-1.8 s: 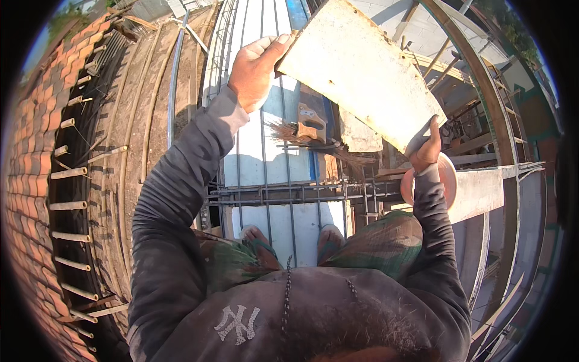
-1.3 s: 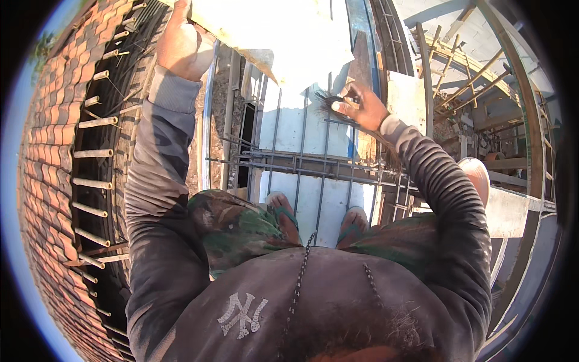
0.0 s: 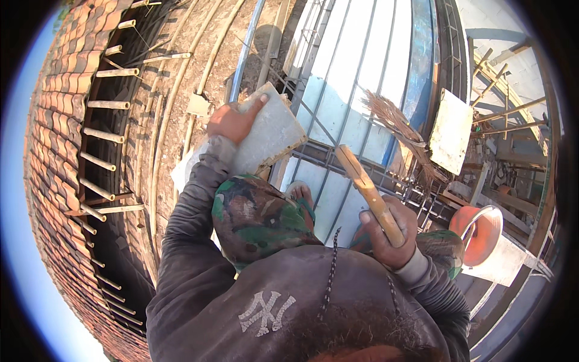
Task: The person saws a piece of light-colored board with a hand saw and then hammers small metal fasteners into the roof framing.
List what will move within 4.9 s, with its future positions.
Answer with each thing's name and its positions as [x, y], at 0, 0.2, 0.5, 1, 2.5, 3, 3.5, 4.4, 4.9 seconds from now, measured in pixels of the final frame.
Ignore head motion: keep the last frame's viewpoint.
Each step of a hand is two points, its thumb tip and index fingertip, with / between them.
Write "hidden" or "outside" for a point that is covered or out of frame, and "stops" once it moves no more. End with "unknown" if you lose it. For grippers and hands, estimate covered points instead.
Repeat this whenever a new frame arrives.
light-colored board: [253, 140] [251, 139] [249, 140] [252, 142] [249, 137] [253, 136] [251, 137] [256, 131] [240, 120]
hand saw with wooden handle: [337, 148] [330, 151] [335, 172] [317, 135] [303, 94] [324, 128] [329, 140] [319, 97] [447, 92]
left hand: [264, 102]/[235, 114] [259, 98]/[233, 107] [258, 96]/[234, 107] [256, 93]/[233, 107] [252, 89]/[232, 105] [250, 89]/[234, 107] [252, 89]/[232, 105] [253, 87]/[234, 103] [232, 62]/[227, 78]
right hand: [365, 214]/[370, 212] [356, 222]/[362, 222] [359, 242]/[364, 240] [351, 206]/[356, 211] [334, 138]/[331, 134] [364, 203]/[368, 205] [370, 207]/[374, 209] [346, 138]/[338, 131] [434, 132]/[442, 122]

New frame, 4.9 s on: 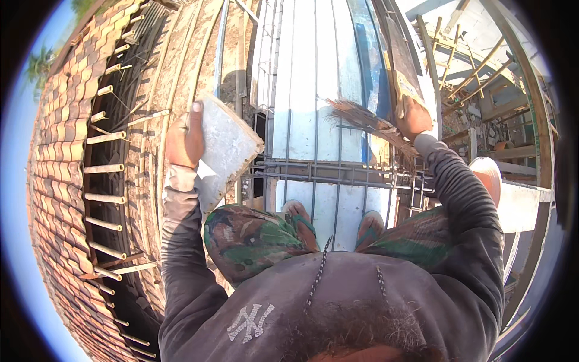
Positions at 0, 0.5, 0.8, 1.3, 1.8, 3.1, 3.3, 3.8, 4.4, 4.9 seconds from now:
light-colored board: [220, 152] [300, 133] [319, 147] [178, 94] [149, 127] [245, 156] [248, 152] [254, 155] stops
hand saw with wooden handle: [400, 72] [405, 87] stops
claw hammer: hidden hidden hidden hidden [470, 203] [488, 204] [462, 164] [466, 163] [456, 153] [452, 153]
left hand: [202, 104]/[203, 120] [293, 65]/[281, 79] [304, 63]/[313, 77] [117, 57]/[117, 51] [105, 116]/[113, 128] [242, 119]/[231, 114] [247, 118]/[235, 112] [256, 120]/[245, 116] [253, 135]/[249, 130] [250, 143]/[252, 143]
right hand: [401, 114]/[405, 102] [380, 93]/[374, 102] [349, 112]/[349, 115] [513, 65]/[499, 73] [481, 185]/[484, 197] [491, 186]/[489, 185] [463, 179]/[462, 175] [466, 179]/[466, 176] [457, 167]/[457, 165] [452, 165]/[450, 168]

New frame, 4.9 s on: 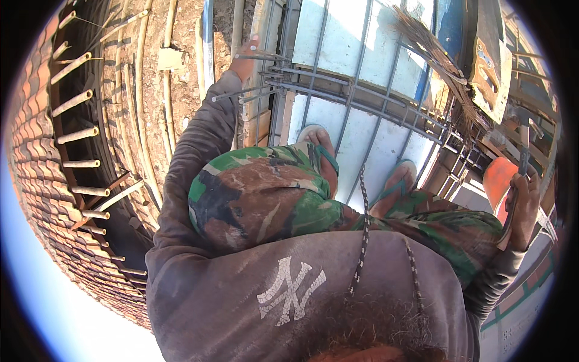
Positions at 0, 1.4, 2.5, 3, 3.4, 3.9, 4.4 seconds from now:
light-colored board: [256, 59] [261, 52] [259, 57] [253, 80] [254, 79] [258, 61] [250, 60]
claw hammer: [523, 165] [275, 14] [278, 12] [289, 15] [294, 16] [344, 15] [427, 89]
left hand: [258, 39]/[259, 38] [257, 37]/[266, 35] [259, 42]/[263, 35] [256, 69]/[259, 62] [251, 76]/[254, 74] [249, 79]/[253, 75] [244, 81]/[247, 73]
right hand: [518, 178]/[514, 176] [292, 28]/[304, 28] [299, 24]/[311, 25] [306, 23]/[315, 23] [302, 24]/[310, 22] [356, 36]/[367, 44] [440, 119]/[446, 127]

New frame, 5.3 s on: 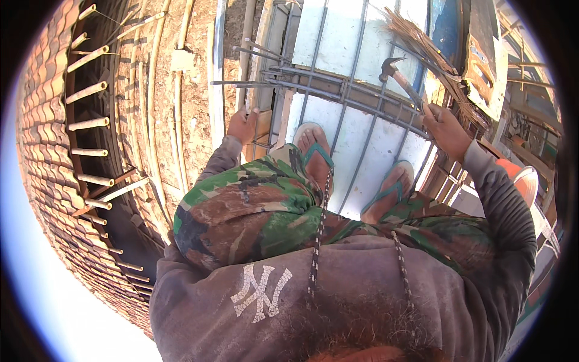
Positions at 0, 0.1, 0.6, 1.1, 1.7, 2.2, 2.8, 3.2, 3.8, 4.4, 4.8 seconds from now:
light-colored board: [257, 68] [256, 68] [257, 84] [265, 88] [265, 85] [266, 67] [275, 60] [270, 59] [260, 56] [262, 63] [265, 67]
claw hammer: [409, 91] [410, 90] [280, 10] [259, 22] [242, 33] [259, 40] [272, 46] [293, 32] [384, 38] [347, 37] [336, 39]
left hand: [257, 109]/[250, 108] [256, 110]/[251, 111] [263, 111]/[251, 105] [270, 110]/[266, 102] [266, 105]/[264, 98] [265, 100]/[262, 94] [271, 72]/[274, 74] [268, 75]/[272, 72] [255, 85]/[252, 84] [260, 90]/[258, 90] [261, 92]/[262, 81]
right hand: [423, 118]/[424, 122] [423, 118]/[423, 121] [308, 17]/[297, 9] [215, 43]/[218, 39] [260, 22]/[254, 21] [262, 39]/[275, 35] [282, 47]/[287, 46] [319, 45]/[316, 37] [413, 65]/[405, 52] [380, 64]/[373, 51] [364, 62]/[361, 53]

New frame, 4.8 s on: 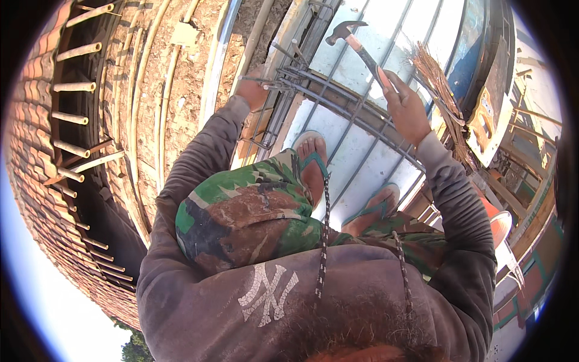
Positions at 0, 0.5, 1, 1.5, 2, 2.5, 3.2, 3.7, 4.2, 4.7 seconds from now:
light-colored board: [276, 62] [276, 56] [277, 56] [280, 52] [278, 55] [274, 58] [273, 61] [260, 61] [268, 52] [263, 52]
claw hammer: [366, 59] [338, 31] [388, 66] [363, 28] [328, 16] [393, 82] [401, 85] stops
left hand: [266, 86]/[269, 74] [266, 89]/[267, 73] [266, 84]/[266, 66] [267, 85]/[268, 68] [269, 88]/[269, 75] [270, 84]/[270, 74] [270, 80]/[262, 70] [244, 85]/[247, 78] stops
right hand: [387, 89]/[384, 78] [366, 57]/[361, 38] [400, 94]/[401, 94] [384, 60]/[386, 50] [357, 42]/[358, 35] [403, 104]/[403, 109] [464, 156]/[463, 147] [489, 237]/[484, 237] [471, 223]/[471, 223] [470, 225]/[469, 218]

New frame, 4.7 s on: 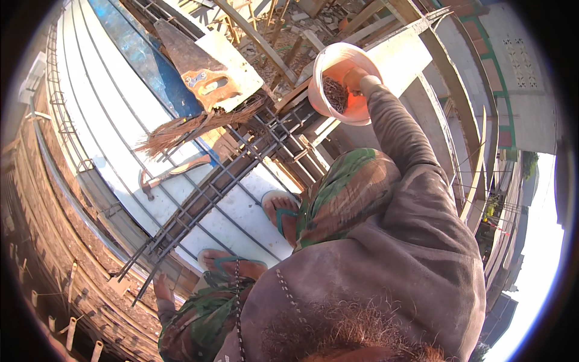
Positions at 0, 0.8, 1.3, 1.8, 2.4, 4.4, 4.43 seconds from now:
light-colored board: [145, 249] [140, 252] [149, 246] [149, 253] [160, 264] stops
claw hammer: [173, 172] [173, 172] [173, 172] [173, 172] [173, 172] [169, 205] [170, 218]
small metal nails: hidden hidden hidden [262, 49] [170, 275] [164, 278] [164, 279]
left hand: [162, 273]/[160, 270] [161, 277]/[157, 272] [167, 269]/[167, 263] [169, 269]/[168, 266] [172, 281]/[167, 270] [173, 277]/[172, 278] [173, 278]/[172, 278]
right hand: [352, 91]/[345, 91] [336, 80]/[335, 81] [356, 65]/[356, 65] [270, 53]/[263, 51] [172, 275]/[171, 273] [180, 211]/[176, 206] [182, 222]/[177, 217]

